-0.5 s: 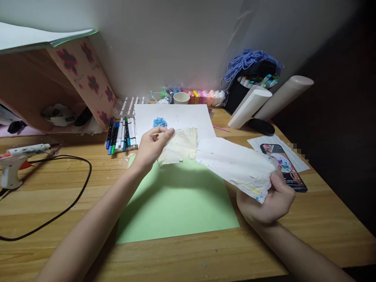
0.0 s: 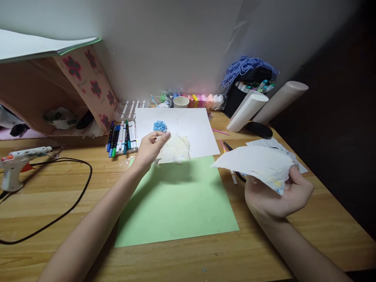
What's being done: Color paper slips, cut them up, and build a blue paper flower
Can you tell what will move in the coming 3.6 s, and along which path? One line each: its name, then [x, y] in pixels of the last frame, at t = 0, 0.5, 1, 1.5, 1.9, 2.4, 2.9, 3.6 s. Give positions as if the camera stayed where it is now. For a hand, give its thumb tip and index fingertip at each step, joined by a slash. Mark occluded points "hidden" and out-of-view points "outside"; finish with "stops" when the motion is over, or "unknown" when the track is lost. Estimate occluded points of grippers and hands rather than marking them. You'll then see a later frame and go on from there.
white paper slip with color stains: [257, 166] [251, 143] [246, 125] [225, 139] stops
translucent pale yellow sheet: [175, 150] [169, 171] [167, 174] [167, 179] [169, 177] [161, 154] [176, 157] [181, 178]
black scissors: [231, 154] [231, 154] [231, 154] [239, 162] [244, 168] [238, 189] [204, 169] [215, 162]
left hand: [172, 133]/[166, 140] [174, 160]/[167, 163] [167, 165]/[166, 164] [167, 169]/[165, 169] [179, 161]/[172, 166] [169, 131]/[166, 138] [178, 171]/[177, 172] [176, 177]/[171, 174]

